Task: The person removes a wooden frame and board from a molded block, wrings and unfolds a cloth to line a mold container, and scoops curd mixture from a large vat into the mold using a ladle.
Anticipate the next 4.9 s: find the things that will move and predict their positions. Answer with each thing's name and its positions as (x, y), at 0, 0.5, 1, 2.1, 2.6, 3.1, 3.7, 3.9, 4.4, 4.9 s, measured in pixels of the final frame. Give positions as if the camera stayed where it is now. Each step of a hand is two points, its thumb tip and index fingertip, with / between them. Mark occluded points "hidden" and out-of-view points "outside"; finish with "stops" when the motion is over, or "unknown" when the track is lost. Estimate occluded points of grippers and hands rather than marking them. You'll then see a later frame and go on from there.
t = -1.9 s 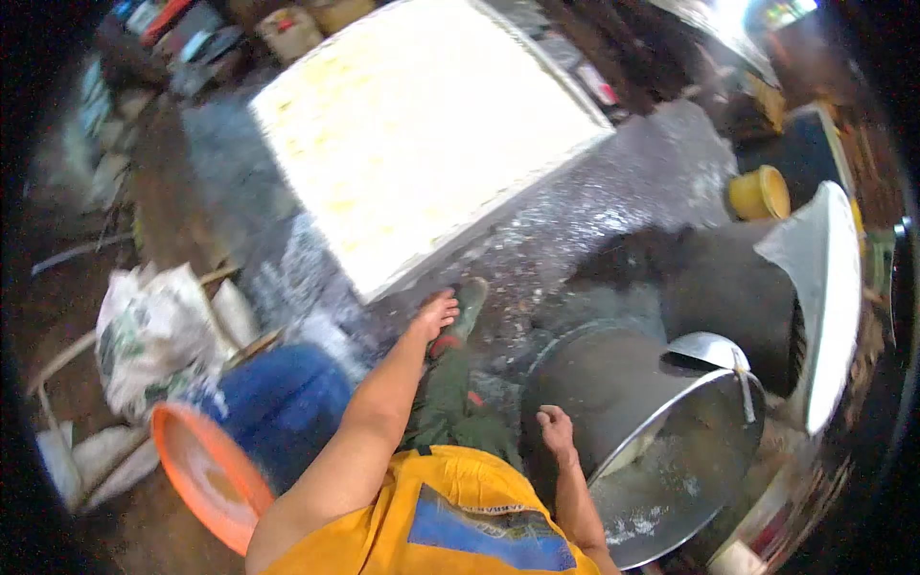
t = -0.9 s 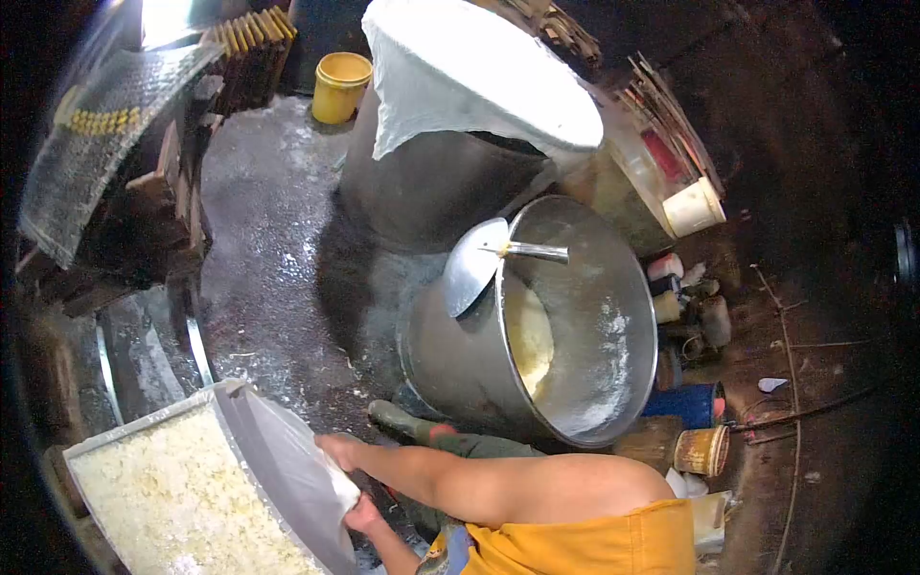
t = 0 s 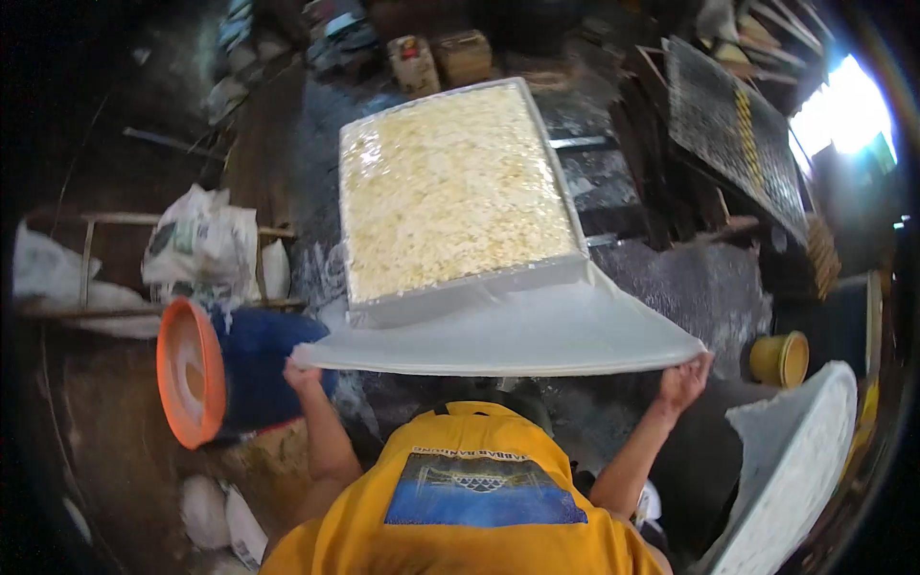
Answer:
white cheesecloth: (496, 328) (449, 234) (444, 203) (471, 240) (458, 194) (429, 133) (445, 170) (447, 175) (438, 146) (450, 170)
left hand: (286, 357)/(292, 347) (170, 256)/(178, 246) (280, 169)/(274, 170) (353, 135)/(355, 143) (329, 112)/(314, 117) (255, 121)/(256, 117) (342, 136)/(342, 131) (349, 119)/(348, 119) (319, 144)/(313, 143) (328, 285)/(330, 274)
right hand: (708, 361)/(703, 350) (732, 194)/(744, 169) (593, 92)/(604, 88) (540, 89)/(542, 92) (533, 57)/(537, 57) (564, 14)/(569, 12) (517, 75)/(518, 68) (503, 68)/(504, 66) (549, 47)/(552, 46) (602, 238)/(600, 227)

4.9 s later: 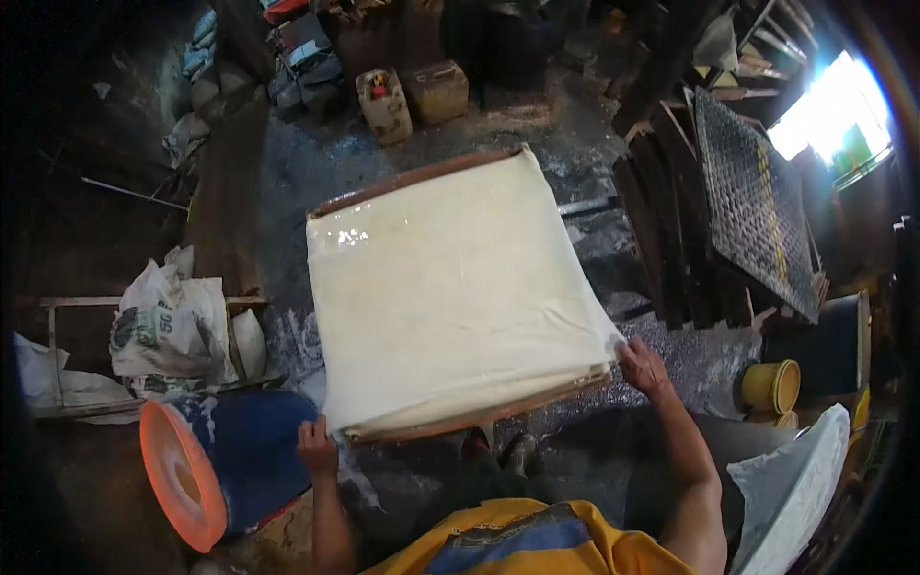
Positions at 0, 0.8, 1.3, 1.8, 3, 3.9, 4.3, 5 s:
white cheesecloth: (453, 295) (484, 276) (484, 276) (484, 276) (484, 276) (701, 265) (647, 262) (486, 333)
black woven mat with yellow stripe: (755, 201) (755, 201) (762, 212) (686, 282) (571, 169) stops
left hand: (322, 431)/(321, 420) (344, 435)/(338, 424) (599, 301)/(586, 286) (685, 300)/(678, 282) (555, 346)/(538, 331) (702, 194)/(696, 185) (529, 234)/(521, 229) (451, 371)/(464, 356)
right hand: (625, 358)/(624, 346) (617, 359)/(624, 339) (752, 258)/(758, 253) (797, 322)/(803, 316) (735, 301)/(736, 297) (755, 280)/(747, 279) (663, 361)/(669, 329) (429, 250)/(420, 230)

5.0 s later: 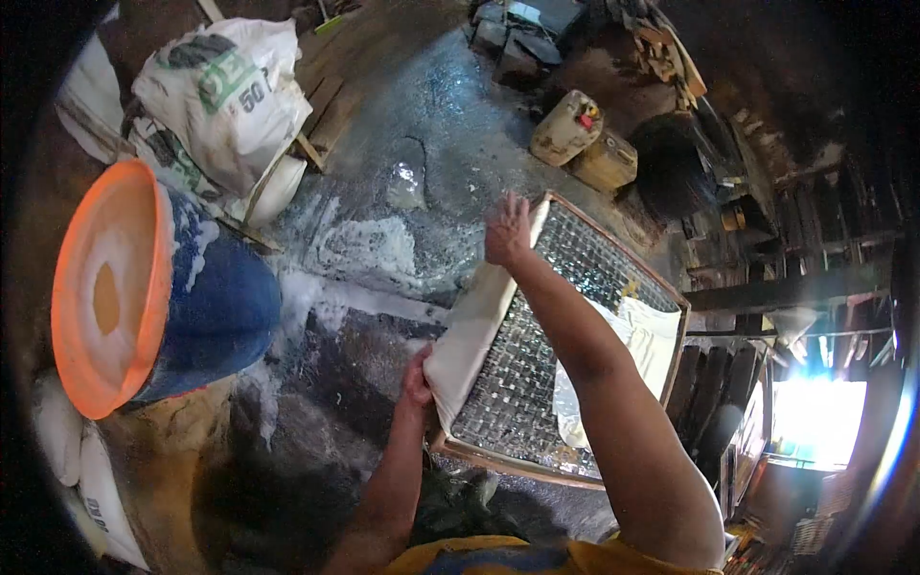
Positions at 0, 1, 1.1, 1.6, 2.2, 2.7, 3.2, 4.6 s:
white cheesecloth: (474, 338) (636, 385) (616, 379) (627, 382) (627, 382) (627, 382) hidden hidden
flat wooden board: (747, 431) (747, 431) (747, 431) (747, 444) (728, 450) (640, 411) (618, 368) (664, 387)
left hand: (422, 344)/(440, 341) (598, 361)/(599, 338) (592, 315)/(589, 285) (725, 401)/(722, 389) (709, 456)/(709, 449) (560, 468)/(560, 456) (526, 409)/(528, 401) (643, 438)/(642, 426)
right hand: (489, 239)/(495, 218) (645, 524)/(645, 526) (632, 541)/(632, 541) (735, 520)/(735, 518) (713, 532)/(706, 528) (685, 518)/(679, 512) (693, 462)/(679, 461) (697, 527)/(694, 526)

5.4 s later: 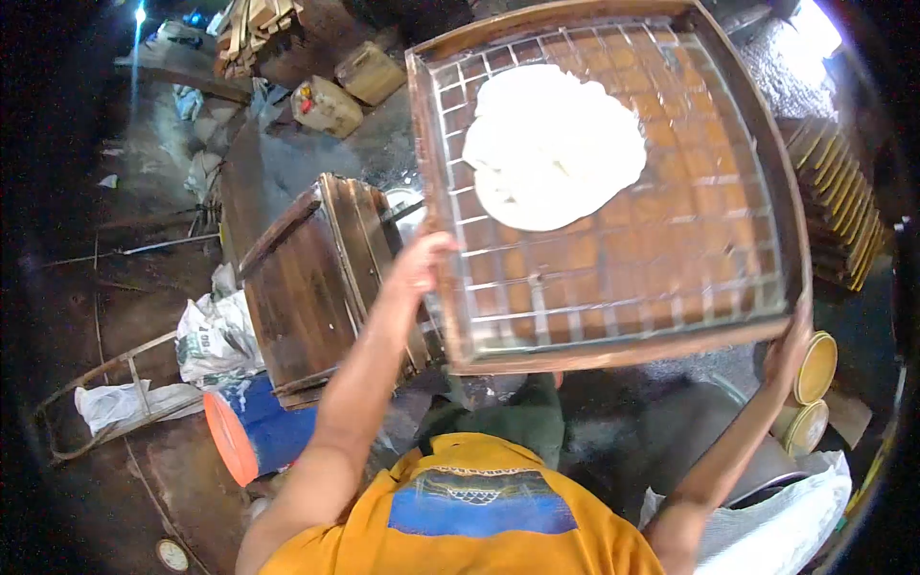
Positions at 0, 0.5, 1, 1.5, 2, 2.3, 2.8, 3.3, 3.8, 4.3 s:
wooden mold tray with metal grid: (604, 194) (494, 253) (498, 227) (486, 219) (500, 240) (501, 250) (489, 251) (466, 238) (436, 221) (435, 233)
cream-white cheesecloth: (553, 147) (465, 221) (463, 210) (439, 205) (425, 206) (425, 213) (416, 215) (398, 209) (409, 208) (408, 207)
left hand: (451, 244)/(449, 214) (364, 281)/(370, 250) (371, 276)/(372, 252) (340, 264)/(334, 258) (362, 402)/(377, 394) (359, 404)/(371, 402) (351, 410)/(354, 408) (312, 367)/(343, 355) (289, 214)/(317, 210) (282, 212)/(305, 214)
right hand: (800, 306)/(794, 294) (721, 320)/(715, 301) (704, 238)/(692, 231) (682, 182)/(677, 180) (712, 309)/(700, 313) (702, 309)/(687, 313) (704, 312)/(694, 315) (690, 289)/(706, 238) (570, 83)/(559, 33) (573, 93)/(544, 41)

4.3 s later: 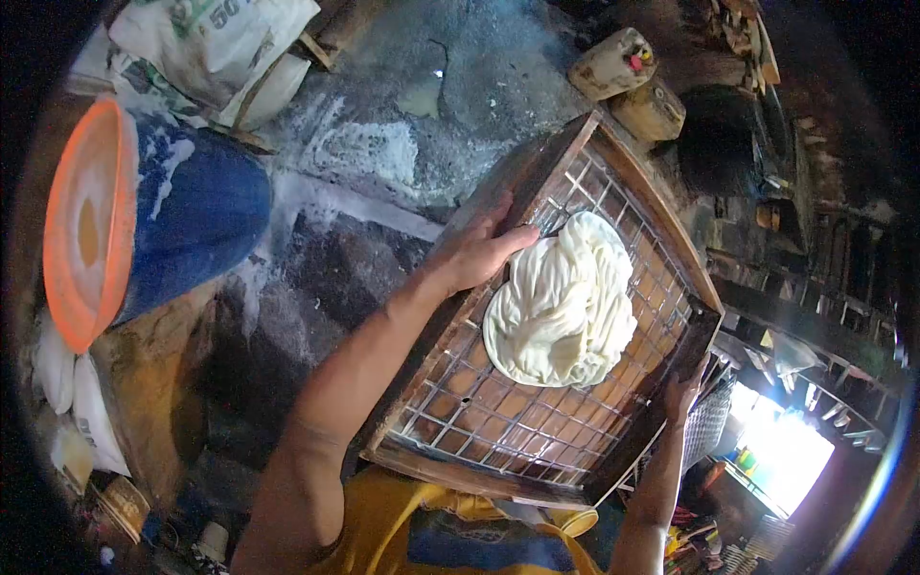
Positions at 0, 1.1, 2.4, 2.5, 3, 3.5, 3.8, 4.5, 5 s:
wooden mold tray with metal grid: (546, 331) (619, 428) stops
cream-white cheesecloth: (561, 305) (711, 440) outside outside outside outside outside outside outside
left hand: (533, 231)/(509, 203) (584, 372)/(645, 291) outside outside outside outside outside outside outside
right hand: (678, 375)/(710, 350) (741, 468)/(745, 450) outside outside outside outside outside outside outside

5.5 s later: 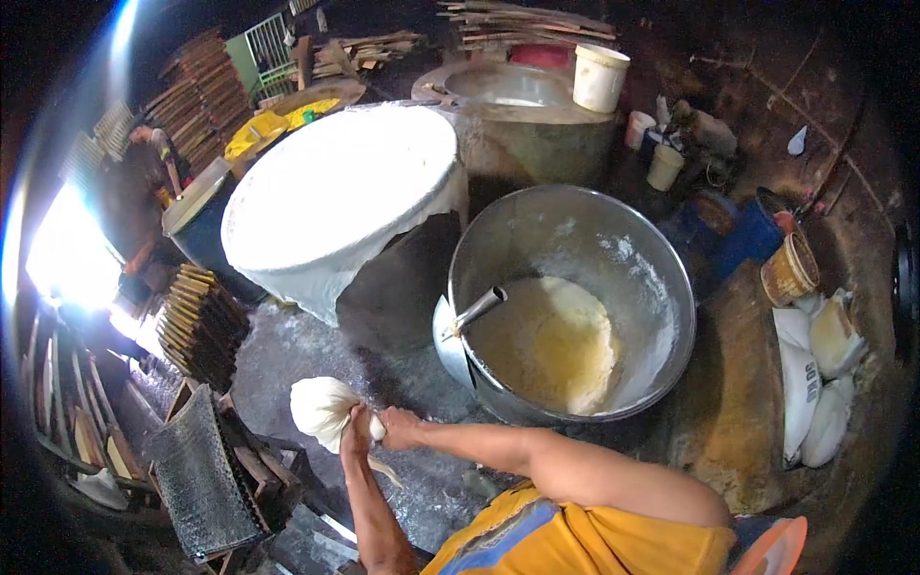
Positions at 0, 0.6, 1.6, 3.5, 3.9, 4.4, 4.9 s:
cream-white cheesecloth: (331, 411) (356, 446) (298, 458) outside outside outside outside
left hand: (360, 407)/(359, 401) (346, 436)/(340, 429) (246, 444)/(238, 438) outside outside unknown
right hand: (379, 444)/(376, 427) (372, 421)/(362, 398) (257, 433)/(248, 405) unknown

